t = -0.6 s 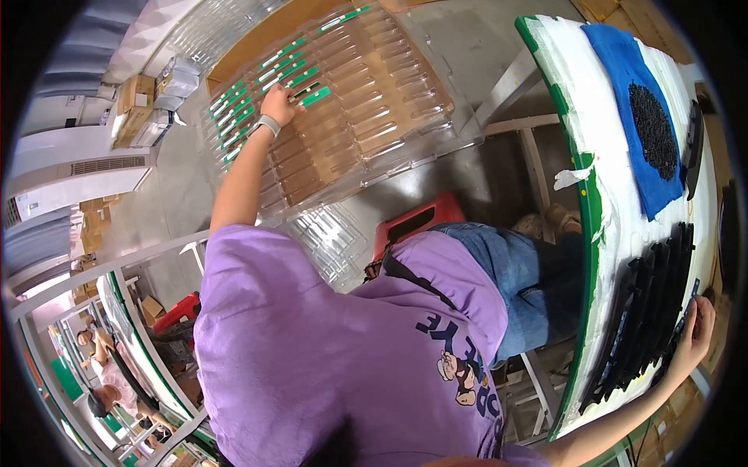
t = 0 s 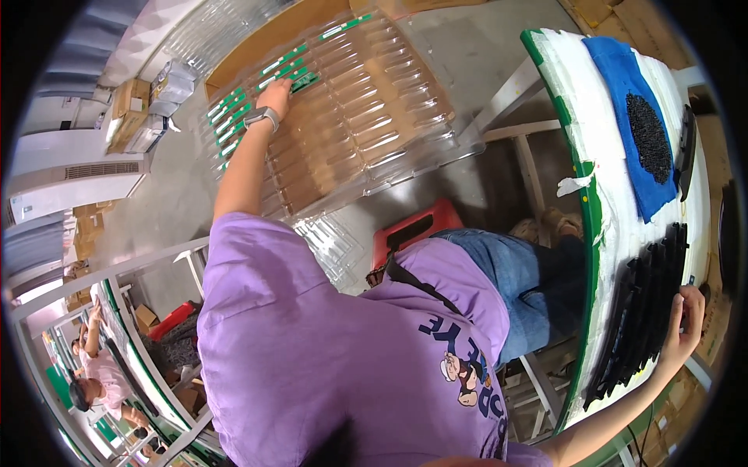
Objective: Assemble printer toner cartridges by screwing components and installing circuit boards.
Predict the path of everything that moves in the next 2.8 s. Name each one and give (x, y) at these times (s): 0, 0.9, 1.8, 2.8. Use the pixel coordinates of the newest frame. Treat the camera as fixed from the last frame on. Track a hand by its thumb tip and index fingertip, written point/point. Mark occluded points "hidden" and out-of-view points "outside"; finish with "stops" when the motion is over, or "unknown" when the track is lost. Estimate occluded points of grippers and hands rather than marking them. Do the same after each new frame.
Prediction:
bunch of green circuit boards: (299, 82) (302, 64) (299, 53) (700, 293)
left hand: (287, 96)/(289, 84) (287, 81)/(287, 69) (287, 67)/(284, 57) (687, 317)/(686, 313)
right hand: (682, 298)/(683, 294) (665, 272)/(667, 266) (655, 278)/(660, 272) (673, 339)/(686, 338)

